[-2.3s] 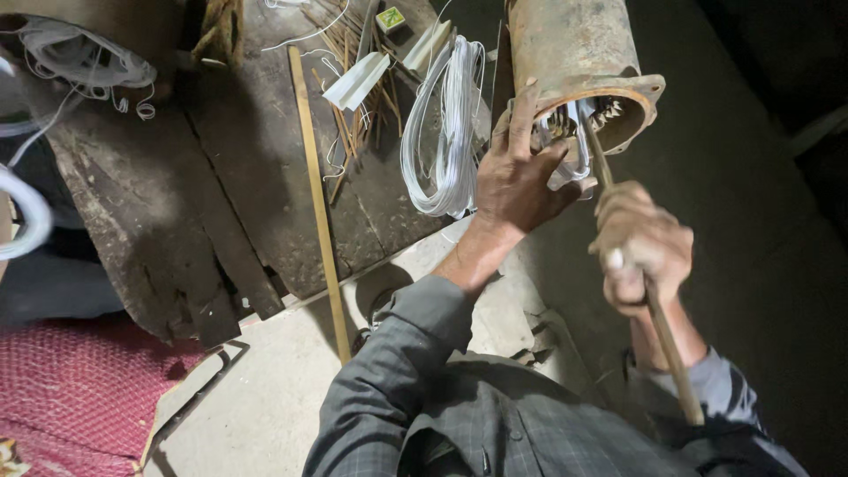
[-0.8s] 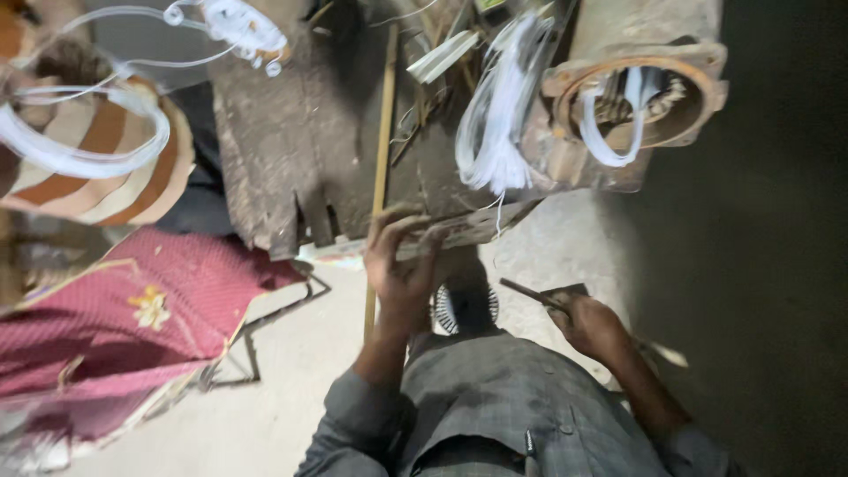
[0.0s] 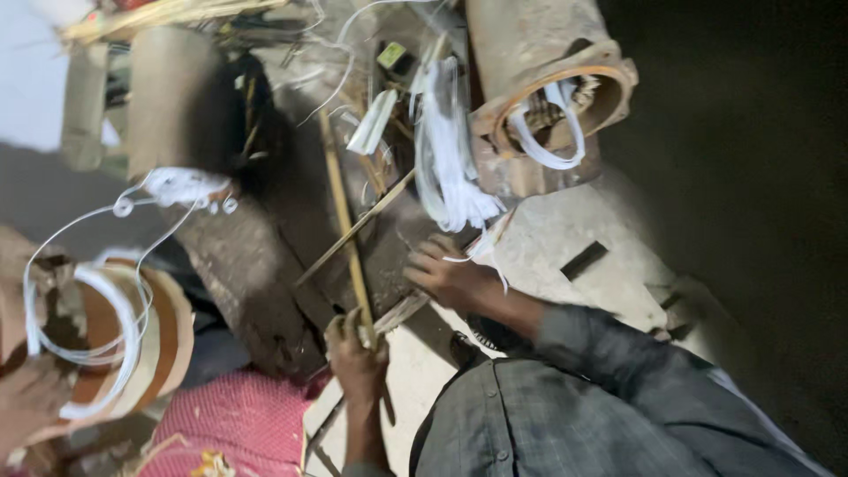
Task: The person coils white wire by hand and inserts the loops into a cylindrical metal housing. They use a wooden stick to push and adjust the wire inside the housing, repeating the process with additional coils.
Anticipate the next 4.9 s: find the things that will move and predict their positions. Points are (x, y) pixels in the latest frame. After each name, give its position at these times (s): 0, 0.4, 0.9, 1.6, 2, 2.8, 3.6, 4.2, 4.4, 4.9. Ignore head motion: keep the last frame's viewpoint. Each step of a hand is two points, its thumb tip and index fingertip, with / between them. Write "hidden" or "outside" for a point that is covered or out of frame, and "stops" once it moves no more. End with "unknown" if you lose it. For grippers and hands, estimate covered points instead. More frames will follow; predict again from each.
cylindrical metal housing with flange: (546, 60) (546, 60) (546, 60) (537, 41) (531, 51) (529, 48) (533, 47) (540, 40) stops
single white wire coil: (549, 148) (549, 148) (539, 135) (550, 135) (540, 140) (551, 133) stops
left hand: (383, 333)/(357, 310) (455, 231)/(446, 204) (515, 168)/(519, 160) (547, 154)/(475, 68) (528, 159)/(465, 92) (516, 135)/(426, 86) (514, 137)/(433, 82) (522, 123)/(442, 72) (520, 129)/(441, 74) (522, 131)/(441, 80)
right hand: (420, 282)/(402, 265) (601, 197)/(611, 177) (578, 152)/(545, 142) (548, 172)/(611, 67) (541, 170)/(593, 103) (525, 235)/(558, 148) (527, 236)/(536, 142) (535, 225)/(559, 132) (534, 225)/(559, 134) (522, 219)/(553, 152)

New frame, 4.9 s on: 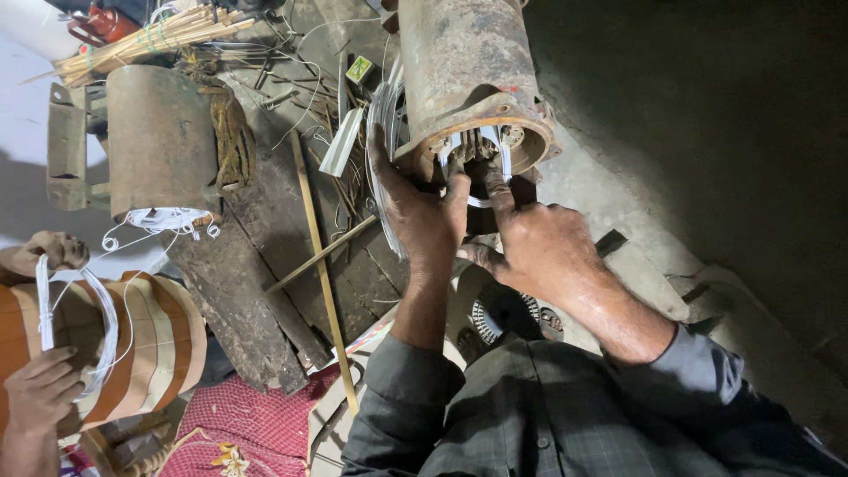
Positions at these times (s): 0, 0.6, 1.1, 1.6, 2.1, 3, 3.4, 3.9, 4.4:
cylindrical metal housing with flange: (469, 77) (469, 75) (470, 77) (470, 77) (471, 76) (467, 82) (467, 84) (463, 97) (463, 97)
single white wire coil: (477, 180) (474, 179) (473, 180) (470, 180) (472, 179) (476, 174) (477, 167) (483, 165) (486, 161)
left hand: (461, 171)/(368, 127) (461, 167)/(372, 130) (438, 163)/(376, 135) (431, 168)/(379, 138) (434, 164)/(385, 137) (485, 202)/(401, 136) (482, 184)/(396, 138) (483, 199)/(470, 150) (493, 183)/(486, 130)
right hand: (473, 256)/(506, 183) (468, 257)/(496, 186) (467, 259)/(482, 177) (472, 259)/(461, 165) (472, 246)/(458, 165) (499, 198)/(555, 80) (498, 188)/(557, 83) (513, 191)/(518, 156) (516, 178)/(523, 159)

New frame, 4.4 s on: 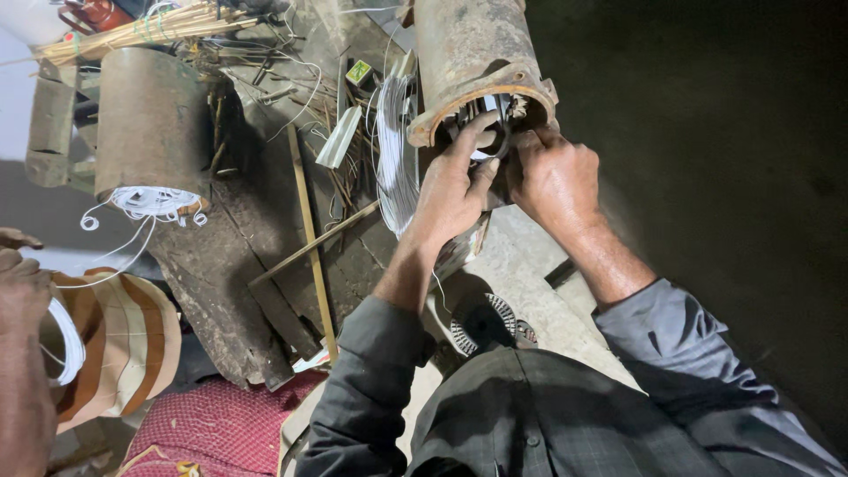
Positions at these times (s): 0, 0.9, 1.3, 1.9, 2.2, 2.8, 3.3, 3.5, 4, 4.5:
single white wire coil: (488, 143) (492, 138) (488, 127) (474, 150) (474, 150) (477, 148) (474, 152) (474, 153) (472, 156) (465, 156)
left hand: (493, 164)/(489, 113) (495, 162)/(489, 111) (469, 177)/(465, 124) (334, 263)/(330, 236) (435, 208)/(440, 158) (485, 176)/(477, 106) (483, 173)/(466, 119) (476, 172)/(461, 123) stops
right hand: (513, 162)/(520, 145) (526, 174)/(521, 175) (527, 185)/(525, 191) (439, 288)/(442, 279) (528, 185)/(541, 165) (505, 156)/(503, 144) (497, 165)/(501, 149) (492, 163)/(501, 148) (489, 166)/(500, 155) (498, 166)/(500, 148)

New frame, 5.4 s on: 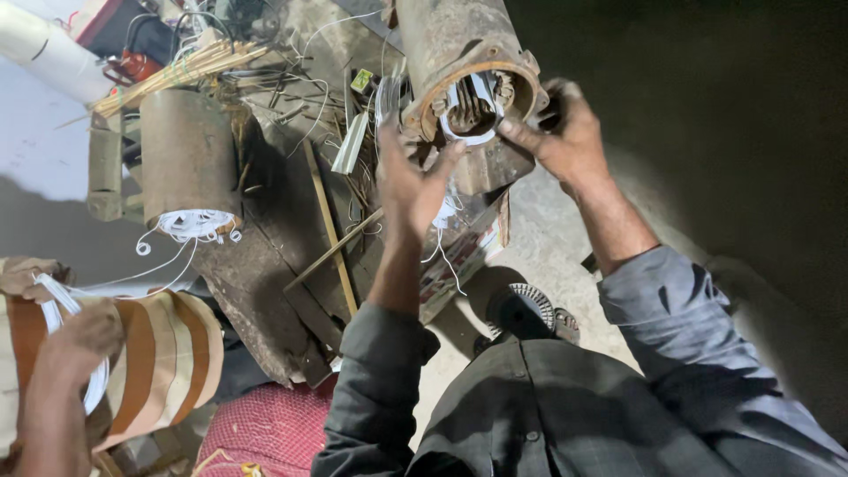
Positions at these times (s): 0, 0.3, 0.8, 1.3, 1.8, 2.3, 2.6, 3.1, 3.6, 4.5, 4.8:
cylindrical metal housing with flange: (464, 56) (467, 59) (464, 50) (463, 53) (463, 53) (431, 67) (429, 72) (495, 105) (460, 132) (482, 126) (485, 125)
single white wire coil: (470, 127) (474, 127) (476, 124) (476, 123) (476, 123) (476, 123) (476, 123) (476, 123) (476, 123) (509, 219) (509, 220)
bundle of white wire coils: (390, 109) (390, 109) (390, 109) (395, 125) (398, 134) (428, 177) (562, 112) stops
left hand: (457, 149)/(386, 119) (466, 136)/(386, 115) (464, 134)/(395, 107) (427, 182)/(398, 143) (434, 173)/(430, 163) (536, 181)/(503, 162) (359, 209)/(348, 197) (372, 225)/(341, 201) (427, 213)/(398, 189) (495, 211)/(434, 191) (492, 214)/(432, 190)
right hand: (501, 126)/(537, 91) (490, 129)/(497, 110) (499, 133)/(506, 121) (541, 137)/(555, 115) (524, 95)/(561, 35) (452, 89)/(472, 82) (487, 81)/(487, 18) (552, 1)/(555, 14) (623, 205)/(635, 202) (546, 237)/(521, 216) (551, 238)/(523, 220)

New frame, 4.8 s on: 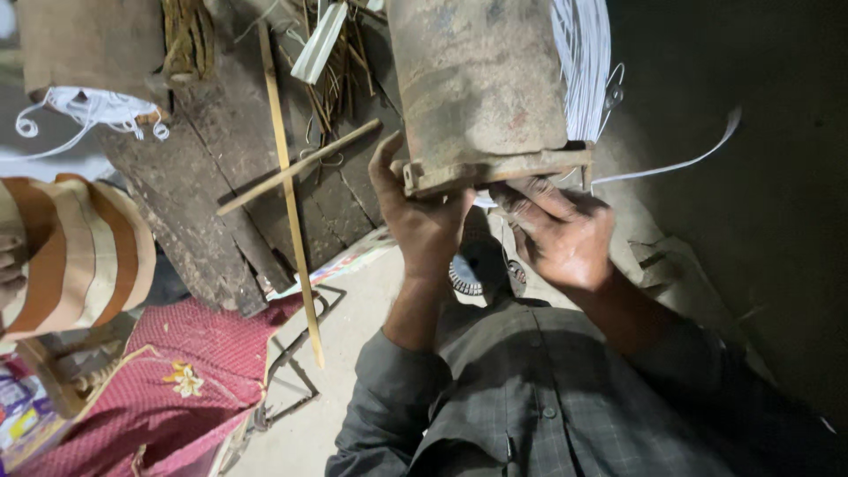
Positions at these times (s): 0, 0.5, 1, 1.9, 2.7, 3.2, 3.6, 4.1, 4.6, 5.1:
cylindrical metal housing with flange: (481, 82) (475, 117) stops
single white wire coil: (484, 199) (481, 183) (481, 183) (502, 173) (487, 179) (489, 177) (497, 171) (491, 179) (478, 206) (471, 211)
left hand: (466, 184)/(401, 140) (438, 207)/(409, 183) (473, 244)/(462, 228) (496, 236)/(490, 202) (474, 241)/(468, 227) (489, 267)/(489, 258) (464, 259)/(461, 249) (479, 238)/(476, 227) (494, 224)/(482, 197) (505, 232)/(480, 178)
right hand: (525, 224)/(499, 200) (543, 223)/(560, 197) (558, 224)/(551, 209) (515, 210)/(521, 189) (517, 218)/(528, 217) (526, 259)/(530, 246) (614, 281)/(612, 267) (629, 298)/(629, 290) (552, 235)/(553, 235) (560, 202)/(548, 208)

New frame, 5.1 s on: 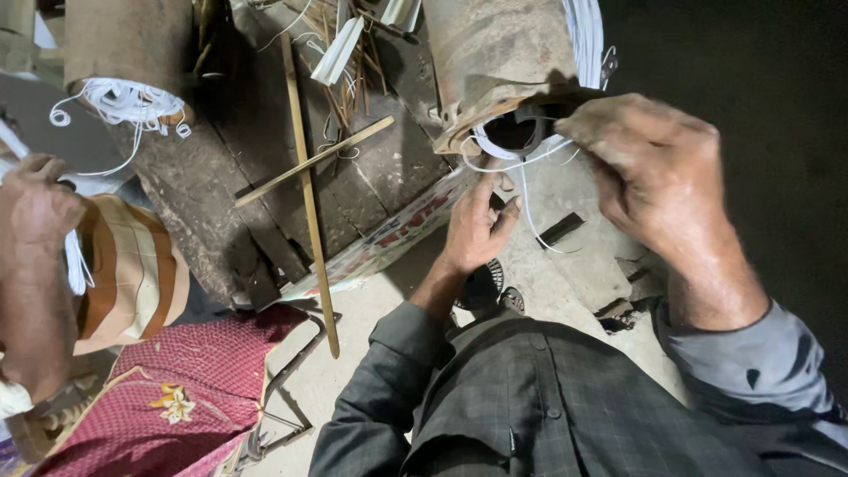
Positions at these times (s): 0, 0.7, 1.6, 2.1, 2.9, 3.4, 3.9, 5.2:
left hand: (518, 203)/(496, 148) (503, 182)/(500, 174) (408, 315)/(405, 315) (442, 321)/(445, 313) (500, 176)/(503, 123) (519, 168)/(492, 106) (504, 156)/(483, 128) (505, 163)/(487, 130)
right hand: (581, 131)/(573, 134) (547, 148)/(544, 127) (525, 174)/(518, 155) (492, 205)/(489, 196) (543, 156)/(523, 135) (542, 142)/(537, 122) (524, 151)/(530, 128) (544, 155)/(515, 141)

